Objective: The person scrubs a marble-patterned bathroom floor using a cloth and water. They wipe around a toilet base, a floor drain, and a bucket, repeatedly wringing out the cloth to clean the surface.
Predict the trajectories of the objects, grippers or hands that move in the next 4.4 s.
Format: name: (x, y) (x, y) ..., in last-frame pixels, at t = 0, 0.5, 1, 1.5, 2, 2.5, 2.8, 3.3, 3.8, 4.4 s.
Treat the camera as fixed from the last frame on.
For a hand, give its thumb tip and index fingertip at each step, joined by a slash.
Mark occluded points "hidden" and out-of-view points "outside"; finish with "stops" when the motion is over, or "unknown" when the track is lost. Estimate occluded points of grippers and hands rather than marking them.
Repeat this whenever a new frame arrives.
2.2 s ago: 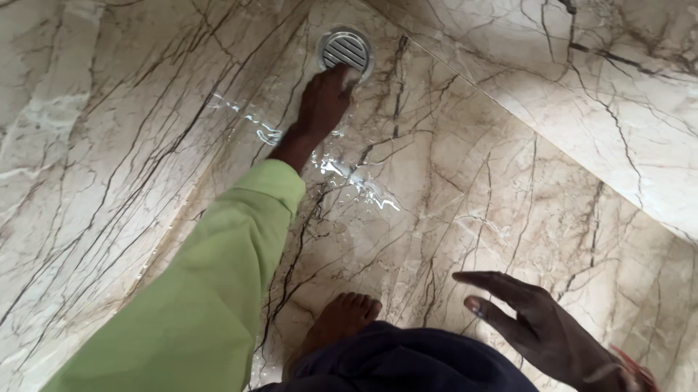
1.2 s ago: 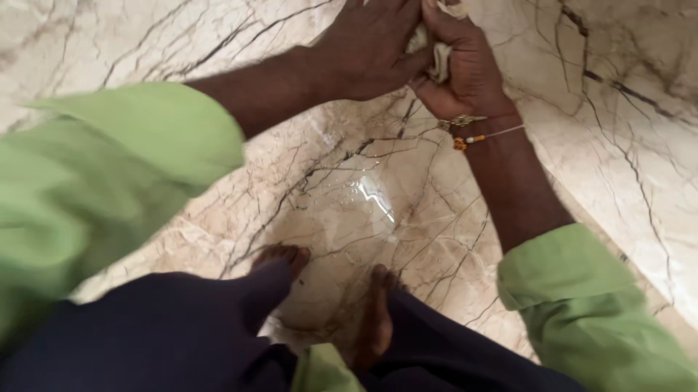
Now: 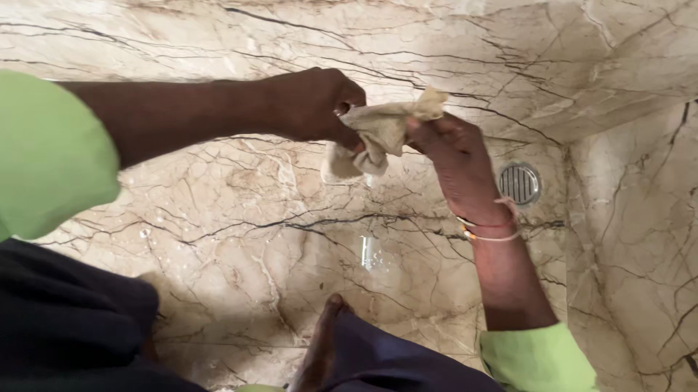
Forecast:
beige cleaning cloth: (376, 133) (251, 107) (55, 174) outside outside (45, 123) (114, 128) (284, 153) (309, 159) (309, 159)
left hand: (358, 149)/(352, 126) (215, 149)/(257, 52) (53, 180)/(41, 181) outside outside (85, 110)/(37, 82) (157, 119)/(113, 90) (301, 163)/(303, 120) (284, 175)/(295, 173) (295, 137)/(301, 123)
right hand: (414, 128)/(402, 124) (258, 145)/(263, 124) (65, 201)/(76, 177) (50, 239)/(55, 224) (257, 191)/(261, 187) (288, 196)/(282, 190) (306, 224)/(304, 218) (283, 266)/(281, 258) (278, 218)/(266, 209) (271, 159)/(275, 133)

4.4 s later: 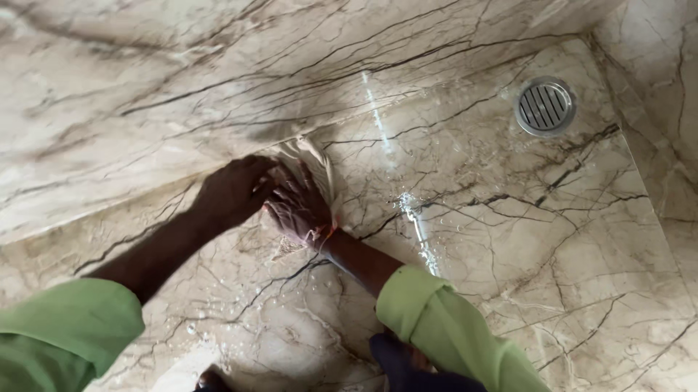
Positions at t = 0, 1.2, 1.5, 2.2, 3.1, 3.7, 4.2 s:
beige cleaning cloth: (302, 187) (490, 115) (487, 115) (489, 116) (590, 96) (562, 130) (641, 81)
left hand: (274, 182)/(275, 163) (368, 195)/(347, 160) (369, 197)/(347, 160) (374, 195)/(348, 160) (375, 195)/(350, 159) (508, 150)/(494, 151) (629, 78)/(636, 35)
right hand: (265, 207)/(257, 180) (451, 122)/(457, 89) (448, 121)/(456, 88) (444, 131)/(453, 94) (559, 91)/(577, 64) (613, 84)/(601, 81) (672, 56)/(653, 32)

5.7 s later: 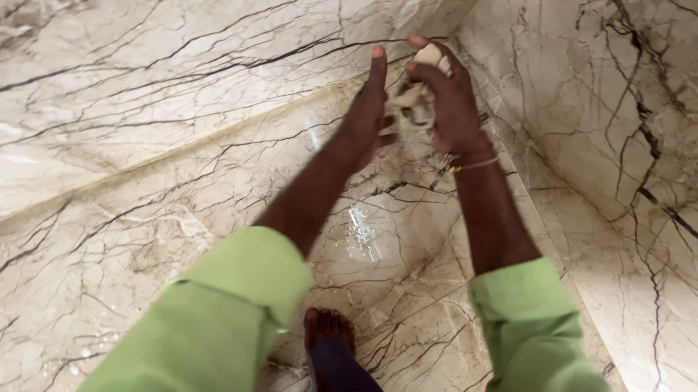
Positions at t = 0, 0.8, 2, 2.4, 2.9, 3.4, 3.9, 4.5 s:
beige cleaning cloth: (420, 85) (447, 48) (363, 120) (363, 146) (267, 129) (343, 264) outside outside
left hand: (376, 58)/(389, 72) (410, 4)/(407, 10) (319, 99)/(308, 103) (347, 154)/(344, 121) (206, 154)/(220, 104) (258, 203)/(280, 173) (367, 314)/(399, 276) (297, 331)/(326, 306)
right hand: (416, 67)/(415, 47) (465, 2)/(453, 28) (357, 99)/(361, 103) (382, 120)/(378, 95) (327, 144)/(354, 105) (441, 365)/(465, 320) outside outside

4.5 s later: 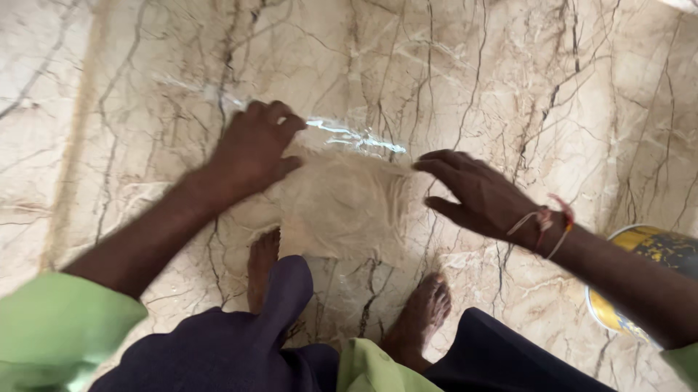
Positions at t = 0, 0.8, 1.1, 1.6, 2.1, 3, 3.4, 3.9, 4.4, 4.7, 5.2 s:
beige cleaning cloth: (345, 207) (303, 88) outside outside (318, 31) outside outside outside outside outside outside
left hand: (295, 165)/(296, 129) (316, 119)/(298, 63) (283, 7)/outside outside (328, 66)/(308, 18) outside outside (232, 11)/outside outside outside (344, 9)/outside
right hand: (424, 200)/(415, 167) (316, 118)/(311, 74) (284, 3)/outside outside (333, 55)/(343, 12) outside outside outside outside outside outside

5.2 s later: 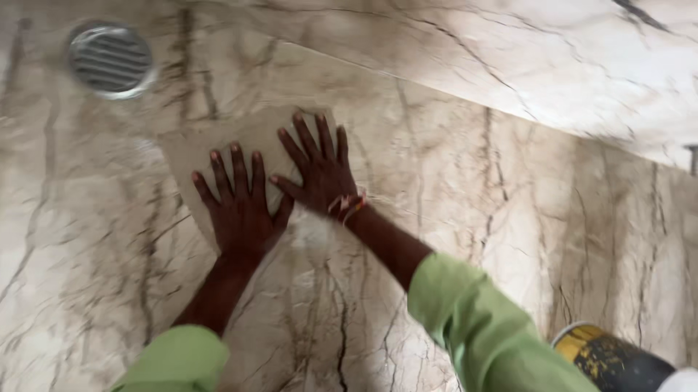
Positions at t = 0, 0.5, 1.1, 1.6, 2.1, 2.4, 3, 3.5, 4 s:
beige cleaning cloth: (260, 169) (346, 159) outside (496, 376) (422, 225) (418, 244) (452, 148) (310, 132) (346, 222)
left hand: (289, 196)/(258, 154) (348, 177)/(346, 161) outside outside/(472, 370) (411, 372)/(403, 328) (399, 351)/(392, 305) (393, 279)/(373, 235) (400, 287)/(376, 239) (341, 268)/(320, 210)
right hand: (275, 182)/(286, 129) (349, 174)/(346, 154) outside (486, 356)/(529, 362) (396, 220)/(418, 188) (431, 240)/(434, 215) (430, 137)/(461, 116) (307, 124)/(291, 106) (333, 228)/(342, 195)

